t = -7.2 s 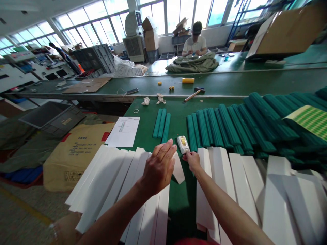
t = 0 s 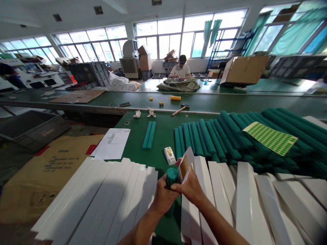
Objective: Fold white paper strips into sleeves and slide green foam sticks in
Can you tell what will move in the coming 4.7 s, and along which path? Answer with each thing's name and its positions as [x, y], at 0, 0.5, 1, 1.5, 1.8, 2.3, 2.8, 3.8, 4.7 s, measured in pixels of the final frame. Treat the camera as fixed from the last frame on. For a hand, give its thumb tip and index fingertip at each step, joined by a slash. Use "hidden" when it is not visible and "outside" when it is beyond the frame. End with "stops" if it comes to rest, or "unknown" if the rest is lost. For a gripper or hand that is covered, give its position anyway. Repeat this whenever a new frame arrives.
green stick bundle: [172, 179] [97, 141] [135, 120] [180, 144] [180, 161] hidden hidden hidden hidden
white paper sleeve box: [186, 168] [180, 177] [176, 180] [177, 190] [178, 196] [176, 178] [177, 179] [180, 173] [178, 174]
left hand: [182, 190]/[178, 182] [90, 120]/[103, 113] [150, 91]/[152, 98] [204, 140]/[191, 138] [194, 172]/[184, 149] [177, 167]/[169, 149] [166, 162]/[166, 155] [182, 171]/[181, 154] [179, 163]/[183, 155]
right hand: [172, 184]/[178, 162] [175, 178]/[174, 166] [170, 187]/[168, 170] [170, 193]/[166, 170] [176, 198]/[167, 174] [175, 203]/[164, 174] [176, 178]/[170, 161] [191, 161]/[183, 154] [171, 172]/[175, 153]

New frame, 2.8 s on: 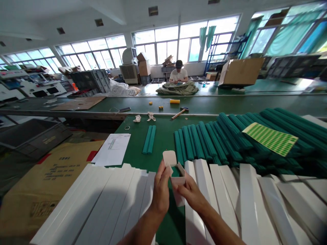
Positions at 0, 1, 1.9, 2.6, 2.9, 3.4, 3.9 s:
white paper sleeve box: [177, 184] [179, 177] [177, 179] [175, 180] [174, 178] [176, 181] [174, 181]
left hand: [166, 167]/[165, 160] [181, 176]/[180, 158] [178, 168]/[182, 159] [174, 171]/[178, 156] [171, 163]/[174, 151] [178, 174]/[175, 156] [169, 169]/[173, 154]
right hand: [175, 183]/[170, 166] [190, 165]/[182, 158] [171, 177]/[174, 158] [167, 175]/[168, 156] [167, 177]/[167, 156] [167, 176]/[165, 158] [165, 176]/[164, 156]

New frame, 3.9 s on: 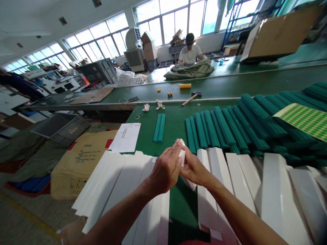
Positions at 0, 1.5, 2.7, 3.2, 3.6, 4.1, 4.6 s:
white paper sleeve box: [186, 171] [185, 169] [181, 181] [181, 189] [182, 190] [187, 182] [187, 182]
left hand: [181, 159]/[185, 144] [182, 158]/[167, 137] [178, 164]/[182, 158] [173, 175]/[178, 166] [174, 175]/[180, 164] [175, 167]/[181, 164] [175, 167]/[178, 166]
right hand: [177, 166]/[175, 145] [185, 156]/[177, 150] [178, 172]/[177, 156] [175, 180]/[168, 165] [175, 178]/[168, 165] [177, 173]/[171, 156] [176, 174]/[169, 158]

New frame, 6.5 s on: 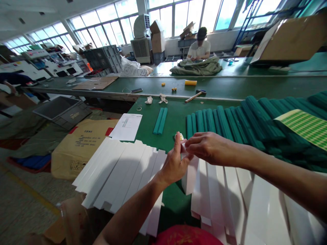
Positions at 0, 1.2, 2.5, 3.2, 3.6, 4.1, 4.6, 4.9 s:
white paper sleeve box: [189, 173] [190, 170] [177, 152] [176, 149] [175, 151] [173, 148] [173, 153] [178, 150]
left hand: [191, 155]/[177, 132] [186, 154]/[188, 148] [173, 158]/[172, 153] [176, 152]/[175, 147] [173, 149]/[174, 145] [182, 147]/[178, 139] [182, 150]/[177, 138] [183, 151]/[186, 141]
right hand: [190, 151]/[188, 157] [193, 159]/[189, 144] [183, 139]/[182, 140] [182, 146]/[181, 148] [180, 146]/[182, 150] [186, 143]/[186, 148] [180, 144]/[188, 142] [183, 146]/[189, 146]

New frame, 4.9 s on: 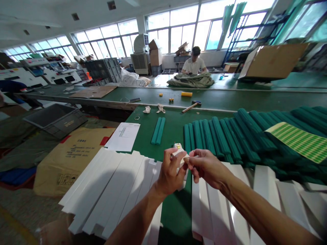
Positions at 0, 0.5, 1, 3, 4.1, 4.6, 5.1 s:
white paper sleeve box: [182, 167] [186, 167] [173, 208] [169, 199] stops
white paper sleeve box: hidden hidden hidden [191, 168] [177, 155] [186, 158] [193, 169]
green stick bundle: [156, 131] [156, 131] [156, 131] [156, 131] hidden hidden [218, 135]
left hand: [184, 164]/[187, 154] [189, 164]/[186, 154] [165, 158]/[160, 151] [199, 186]/[190, 161] [187, 157]/[178, 152] [196, 165]/[184, 157] [199, 170]/[187, 163]
right hand: [184, 159]/[189, 158] [179, 178]/[182, 171] [172, 190]/[176, 201] [182, 154]/[184, 159] unknown

